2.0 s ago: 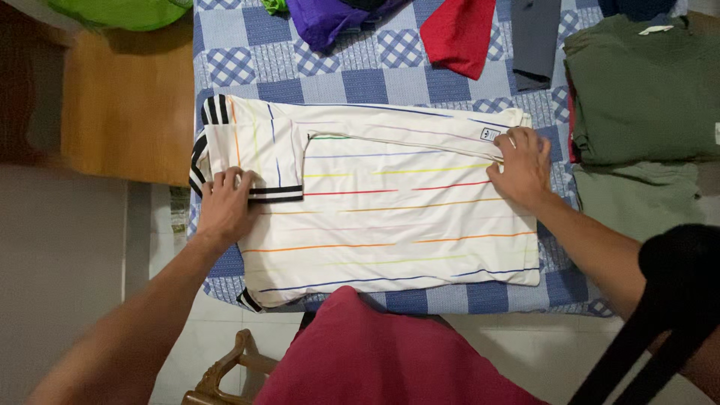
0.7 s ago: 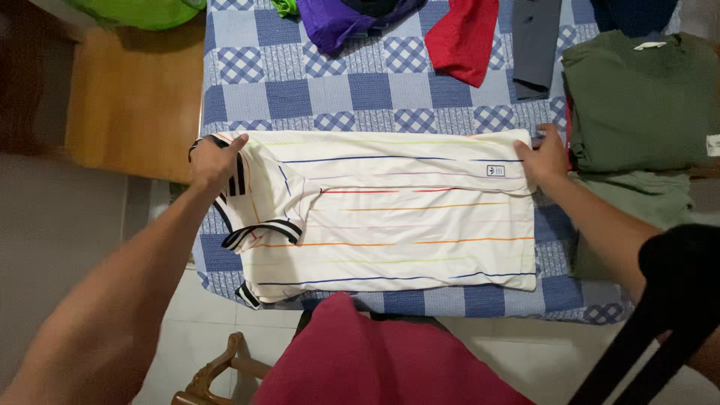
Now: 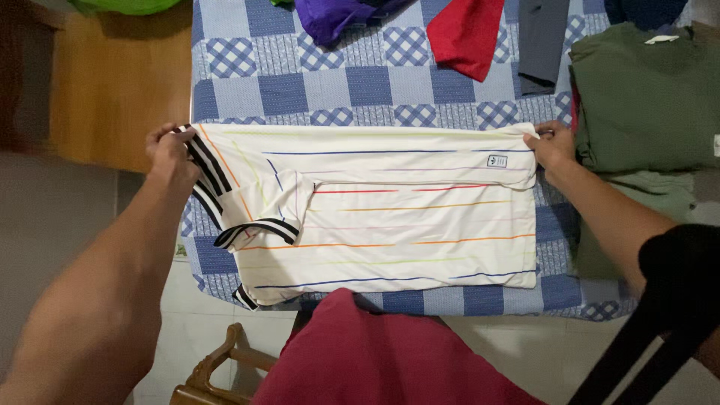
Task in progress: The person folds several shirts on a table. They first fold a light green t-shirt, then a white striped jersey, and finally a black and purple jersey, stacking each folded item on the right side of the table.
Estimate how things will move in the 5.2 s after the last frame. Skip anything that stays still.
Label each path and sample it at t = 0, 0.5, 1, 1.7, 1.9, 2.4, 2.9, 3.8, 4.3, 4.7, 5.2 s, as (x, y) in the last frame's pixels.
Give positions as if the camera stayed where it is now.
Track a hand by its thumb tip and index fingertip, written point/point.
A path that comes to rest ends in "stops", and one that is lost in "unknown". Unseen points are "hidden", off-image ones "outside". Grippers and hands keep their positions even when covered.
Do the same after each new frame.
white striped jersey: (369, 207) (368, 208) (373, 212) (360, 231) (355, 230) (349, 225) (351, 212) (351, 217) (353, 222) stops
left hand: (188, 132)/(175, 127) (200, 152)/(161, 149) (250, 220)/(230, 224) (245, 215)/(237, 220) (239, 222)/(229, 212) (198, 193)/(203, 159) (193, 151)/(190, 151) (197, 146)/(184, 147) (181, 162)/(150, 156) (220, 269)/(185, 271) (251, 300)/(255, 314)
right hand: (524, 138)/(533, 131) (529, 143)/(547, 142) (528, 176)/(544, 175) (253, 278)/(253, 215) (264, 265)/(264, 233) (286, 245)/(274, 229) (315, 173)/(319, 176) (339, 164)/(342, 171) (387, 177)/(389, 184) (491, 248)/(502, 256) (510, 281)/(534, 286)

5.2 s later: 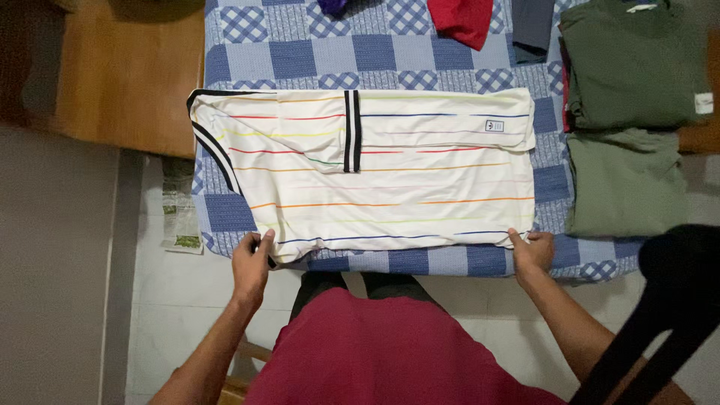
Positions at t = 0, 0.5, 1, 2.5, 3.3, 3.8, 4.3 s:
white striped jersey: (366, 172) (370, 176) (370, 177) (367, 176) (365, 157) stops
left hand: (269, 230)/(271, 246) (245, 226)/(233, 231) (227, 250)/(213, 246) (239, 253)/(242, 255) (258, 164)/(259, 177) (242, 154)/(250, 161) (236, 139)/(247, 146)
right hand: (509, 231)/(531, 236) (526, 234)/(537, 234) (538, 230)/(549, 229) (531, 226)/(531, 228) (528, 172)/(539, 179) (516, 174)/(519, 176) (512, 155)/(519, 155)

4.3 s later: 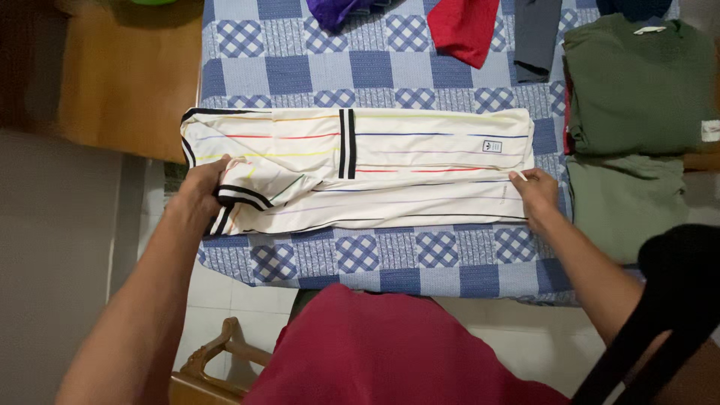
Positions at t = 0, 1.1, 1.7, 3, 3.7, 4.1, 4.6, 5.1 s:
white striped jersey: (358, 170) (346, 164) (338, 165) (336, 171) (343, 170) (338, 168) (326, 167) (334, 165)
left hand: (228, 154)/(239, 161) (253, 174)/(259, 176) (228, 205)/(224, 189) (200, 228)/(204, 216) (194, 231)/(196, 222) (189, 234)/(186, 227) (179, 208)/(173, 212) (176, 218)/(178, 214)
right hand: (511, 176)/(518, 177) (258, 185)/(264, 161) (293, 188)/(274, 162) (341, 186)/(334, 187) (342, 199)/(341, 176) (342, 172)/(342, 152) (330, 161)/(332, 129) (338, 187)/(348, 159)

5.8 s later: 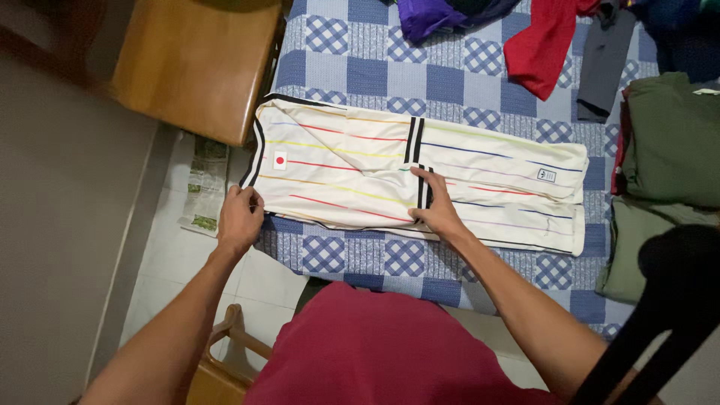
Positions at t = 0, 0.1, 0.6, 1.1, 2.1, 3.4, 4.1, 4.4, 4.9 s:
white striped jersey: (416, 177) (417, 177) (416, 174) (420, 173) (422, 180) (395, 177) (370, 178) stops
left hand: (258, 204)/(257, 204) (259, 202)/(257, 203) (299, 205)/(291, 195) (306, 198)/(296, 177) (383, 218)/(408, 192) (391, 218)/(405, 191) (408, 194)/(392, 173) (401, 187)/(390, 169) (472, 227)/(451, 188)
right hand: (409, 215)/(410, 172) (410, 215)/(412, 172) (415, 173)/(421, 157) (407, 186)/(417, 157) (556, 214)/(583, 222) (473, 190)/(488, 168) (476, 195)/(499, 193) (471, 199)/(474, 194) (460, 181)/(472, 158)

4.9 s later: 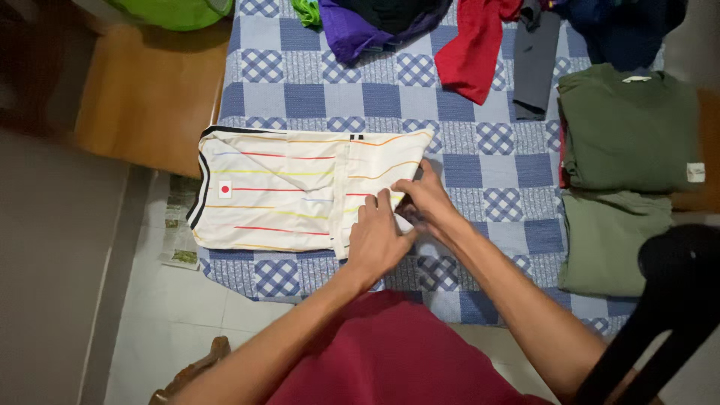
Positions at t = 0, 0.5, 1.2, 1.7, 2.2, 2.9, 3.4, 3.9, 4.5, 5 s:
white striped jersey: (313, 191) (290, 186) (256, 190) (260, 185) (262, 188) (317, 149) (327, 171) (331, 172) (340, 169) (337, 167)
left hand: (407, 229)/(385, 194) (354, 198)/(352, 183) (205, 233)/(184, 231) (207, 243)/(191, 229) (261, 194)/(261, 198) (267, 167)/(303, 157) (281, 180)/(255, 176) (274, 159)/(267, 158) (284, 117)/(287, 125) (285, 125)/(287, 126)
right hand: (396, 186)/(410, 164) (388, 126)/(390, 117) (264, 164)/(272, 139) (306, 173)/(333, 163) (294, 178)/(303, 167) (303, 210)/(293, 186) (367, 188)/(392, 185) (388, 187)/(398, 186) (408, 147)/(402, 150) (396, 151)/(394, 149)

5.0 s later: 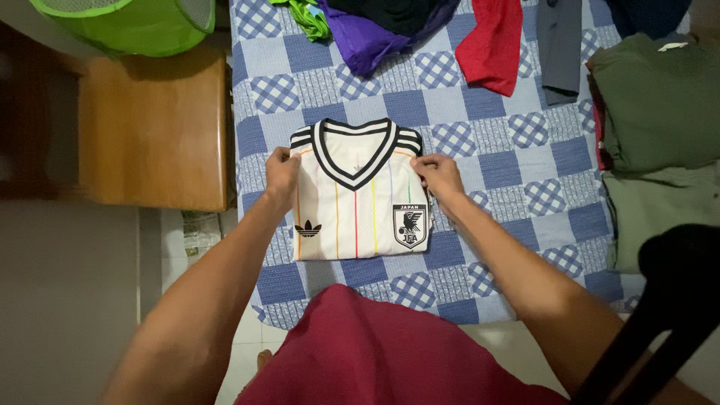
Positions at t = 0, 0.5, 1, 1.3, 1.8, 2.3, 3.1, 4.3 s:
white striped jersey: (360, 192) (362, 193) (363, 190) (364, 190) (358, 193) (368, 215) (386, 241) (414, 263)
left hand: (297, 157)/(299, 157) (300, 156)/(301, 157) (299, 150)/(298, 155) (296, 147)/(296, 154) (323, 200)/(294, 198) (323, 213)/(321, 190) (358, 239)/(350, 214) (375, 252)/(370, 223)
right hand: (421, 168)/(418, 165) (432, 160)/(431, 158) (427, 147)/(427, 147) (432, 143)/(438, 141) (400, 187)/(423, 185) (417, 208)/(417, 190) (419, 236)/(408, 238) (463, 254)/(444, 246)

